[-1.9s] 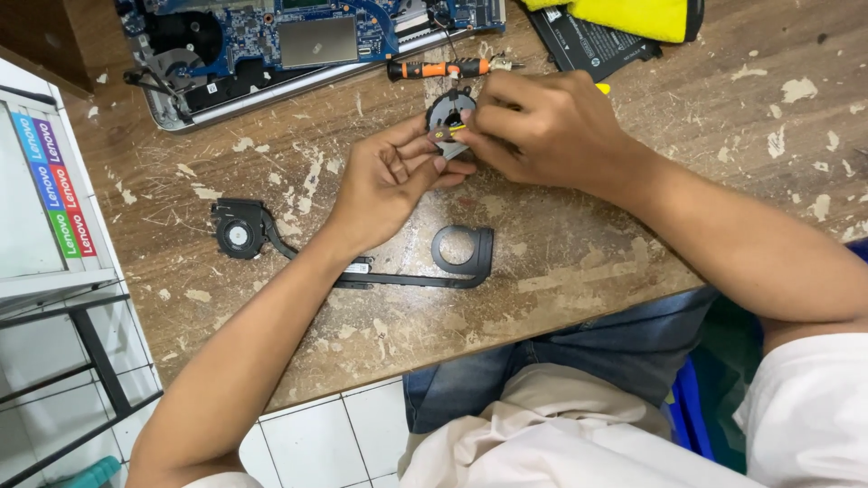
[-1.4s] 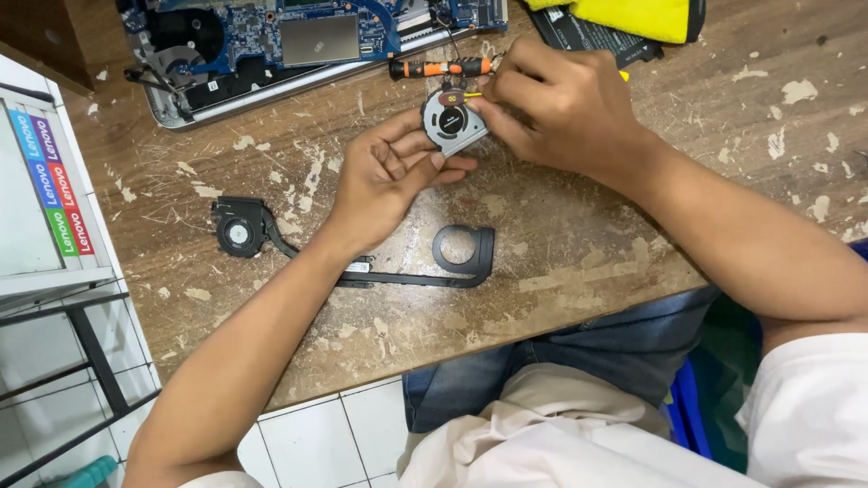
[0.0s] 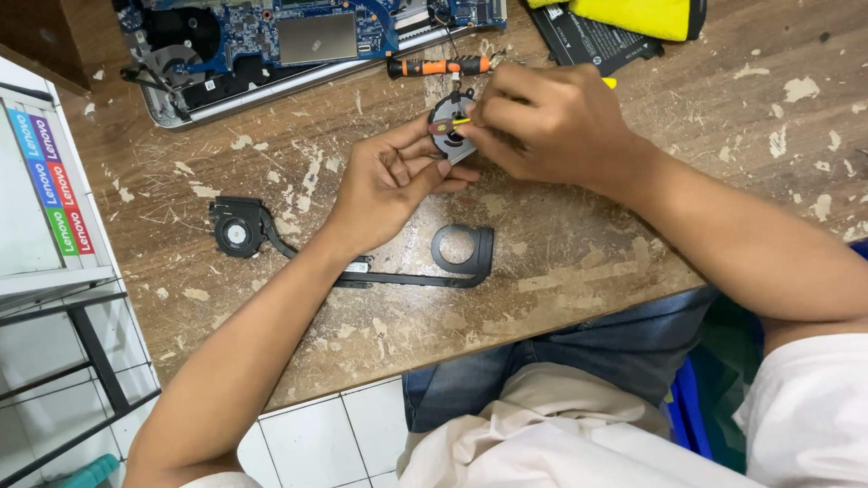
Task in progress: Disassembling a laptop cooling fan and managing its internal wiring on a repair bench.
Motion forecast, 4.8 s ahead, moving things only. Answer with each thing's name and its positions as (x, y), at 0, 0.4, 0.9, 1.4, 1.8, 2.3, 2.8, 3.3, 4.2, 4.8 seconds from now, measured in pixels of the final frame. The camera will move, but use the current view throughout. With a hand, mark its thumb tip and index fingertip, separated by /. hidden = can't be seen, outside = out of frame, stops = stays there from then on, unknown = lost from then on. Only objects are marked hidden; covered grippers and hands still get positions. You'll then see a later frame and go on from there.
small silver and black laptop cooling fan: (454, 129) (464, 132) (449, 121) (444, 115) (445, 117) (449, 121) (446, 133) (447, 137) (453, 148) (448, 138)
yellow toothbrush: (461, 122) (478, 82) (489, 80) (487, 110) (492, 117) (470, 141) (455, 161) (475, 148) (492, 112) (482, 134)
left hand: (450, 171)/(461, 127) (452, 179)/(462, 121) (441, 161)/(445, 108) (437, 157)/(441, 106) (438, 157)/(442, 107) (444, 155)/(440, 87) (434, 136)/(449, 122) (433, 137)/(446, 115) (438, 143)/(458, 126) (431, 135)/(448, 112)
right hand: (457, 127)/(491, 124) (477, 82)/(516, 87) (483, 81)/(509, 84) (488, 111)/(511, 110) (492, 119)/(514, 119) (475, 144)/(492, 134) (462, 166)/(481, 155) (479, 150)/(502, 140) (498, 113)/(526, 109) (487, 130)/(509, 131)

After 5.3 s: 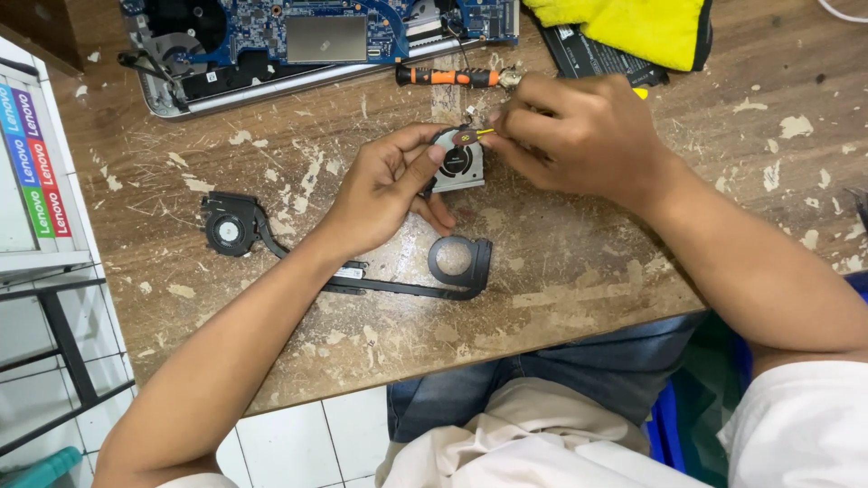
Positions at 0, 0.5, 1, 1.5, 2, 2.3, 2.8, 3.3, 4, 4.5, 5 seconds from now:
small silver and black laptop cooling fan: (457, 160) (457, 158) (456, 153) (457, 156) (455, 155) (455, 151) (450, 151) (457, 155) (452, 152) (443, 143) (451, 146)
yellow toothbrush: (484, 133) (465, 158) (480, 139) (476, 140) (477, 143) (479, 137) (489, 118) (483, 125) (480, 128) (486, 119) (483, 119)
left hand: (445, 154)/(462, 134) (437, 148)/(463, 123) (432, 146)/(456, 124) (436, 149)/(463, 127) (433, 150)/(459, 126) (430, 145)/(449, 117) (424, 145)/(441, 112) (436, 151)/(458, 123) (429, 148)/(453, 122) (417, 138)/(441, 112) (427, 145)/(452, 122)
right hand: (483, 137)/(516, 139) (467, 157)/(490, 153) (479, 144)/(508, 140) (476, 146)/(505, 145) (476, 148)/(503, 143) (479, 141)/(512, 140) (489, 126)/(523, 126) (483, 130)/(521, 134) (478, 132)/(517, 132) (489, 124)/(525, 125) (483, 125)/(516, 126)

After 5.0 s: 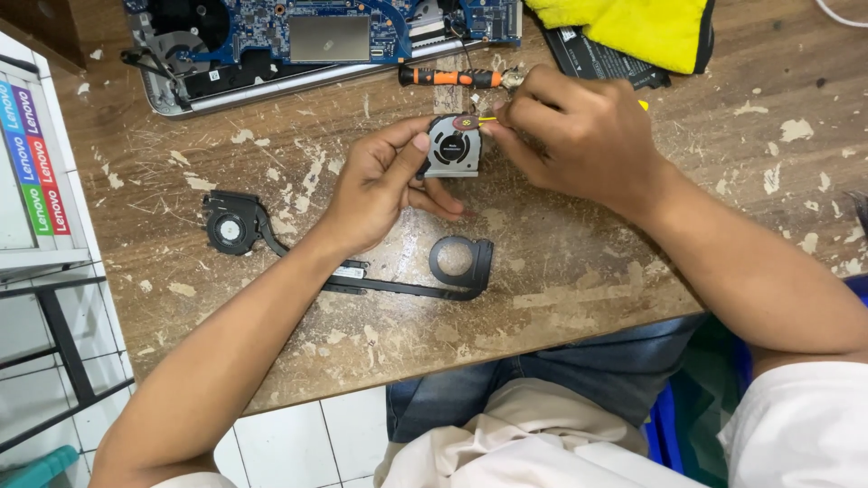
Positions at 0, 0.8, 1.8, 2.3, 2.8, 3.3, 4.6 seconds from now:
small silver and black laptop cooling fan: (453, 146) (456, 153) (455, 150) (465, 161) (459, 143) (448, 136) (453, 144)
yellow toothbrush: (486, 119) (481, 126) (488, 118) (475, 134) (465, 164) (487, 147) (492, 127)
left hand: (430, 145)/(455, 122) (433, 146)/(457, 122) (433, 151)/(457, 124) (431, 152)/(470, 135) (444, 153)/(465, 125) (427, 139)/(447, 112) (434, 148)/(446, 109)
right hand: (486, 125)/(518, 127) (483, 131)/(518, 132) (485, 124)/(522, 129) (476, 138)/(508, 138) (471, 163)/(491, 161) (495, 149)/(519, 150) (494, 131)/(522, 131)

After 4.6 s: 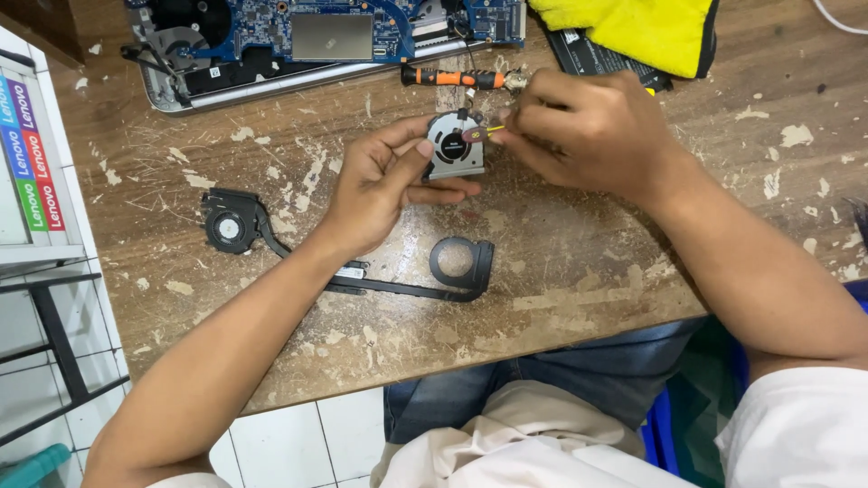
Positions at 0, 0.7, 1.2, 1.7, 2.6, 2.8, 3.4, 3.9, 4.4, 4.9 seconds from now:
small silver and black laptop cooling fan: (454, 145) (462, 155) (470, 167) (460, 144) (455, 140) (459, 141) (451, 134) (452, 135) (463, 144) (464, 141)
yellow toothbrush: (494, 129) (494, 122) (483, 134) (470, 158) (479, 149) (475, 149) (482, 143) (476, 154) (468, 159) (471, 150)
left hand: (436, 149)/(448, 110) (443, 157)/(468, 131) (453, 169)/(477, 137) (434, 150)/(461, 119) (432, 143)/(455, 124) (438, 146)/(462, 123) (429, 140)/(448, 118) (431, 140)/(451, 120) (444, 153)/(466, 136) (440, 147)/(461, 140)
right hand: (497, 133)/(524, 134) (493, 127)/(529, 131) (480, 143)/(516, 142) (475, 160)/(501, 158) (483, 151)/(511, 149) (480, 149)/(506, 147) (487, 145)/(515, 144) (481, 155)/(501, 150) (470, 155)/(503, 157) (473, 148)/(503, 150)

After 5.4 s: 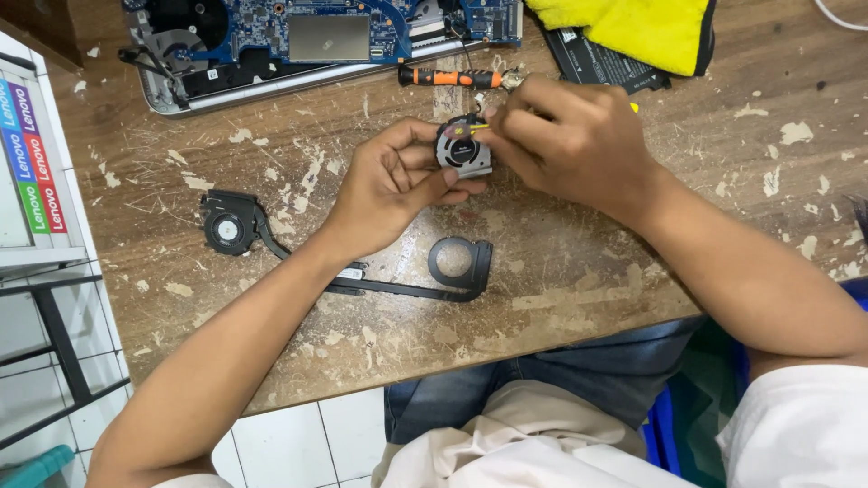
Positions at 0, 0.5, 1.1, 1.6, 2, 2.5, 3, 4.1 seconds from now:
small silver and black laptop cooling fan: (464, 149) (445, 127) (466, 161) (453, 142) (447, 133) (455, 150) (457, 163) (456, 164)
yellow toothbrush: (479, 127) (477, 135) (477, 133) (484, 121) (477, 150) (471, 145) (514, 82) (496, 116)
left hand: (459, 178)/(462, 149) (441, 154)/(436, 127) (460, 186)/(469, 152) (447, 164)/(456, 127) (432, 144)/(446, 119) (466, 189)/(471, 132) (459, 180)/(457, 174) (479, 220)/(457, 156)
right hand: (477, 132)/(519, 137) (476, 142)/(514, 144) (477, 138)/(519, 141) (481, 126)/(515, 128) (481, 153)/(509, 149) (473, 143)/(499, 148) (509, 79)/(535, 89) (495, 119)/(509, 119)

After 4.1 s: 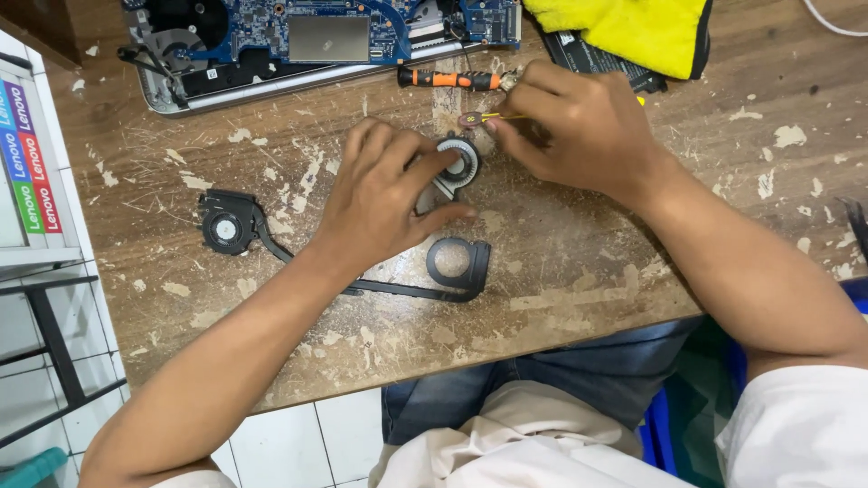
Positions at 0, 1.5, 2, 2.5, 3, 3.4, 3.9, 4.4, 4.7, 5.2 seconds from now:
small silver and black laptop cooling fan: (454, 164) (461, 169) (460, 167) (463, 168) (464, 166) (462, 165) (463, 165) (466, 168) (468, 179) (473, 179)
yellow toothbrush: (494, 117) (468, 148) (464, 142) (497, 140) (510, 160) (484, 146) (484, 147) (496, 154) (485, 155) (494, 158)
left hand: (476, 219)/(455, 156) (454, 197)/(463, 127) (455, 194)/(468, 118) (453, 195)/(476, 115) (451, 194)/(472, 117) (451, 196)/(460, 99) (461, 193)/(461, 104) (467, 197)/(470, 125) (489, 223)/(469, 134) (490, 225)/(485, 121)
right hand: (493, 120)/(507, 120) (482, 148)/(482, 148) (480, 140)/(485, 140) (499, 149)/(495, 147) (514, 176)/(524, 182) (504, 151)/(500, 161) (507, 150)/(500, 152) (515, 166)/(517, 182) (509, 158)/(503, 164) (512, 161)/(507, 172)

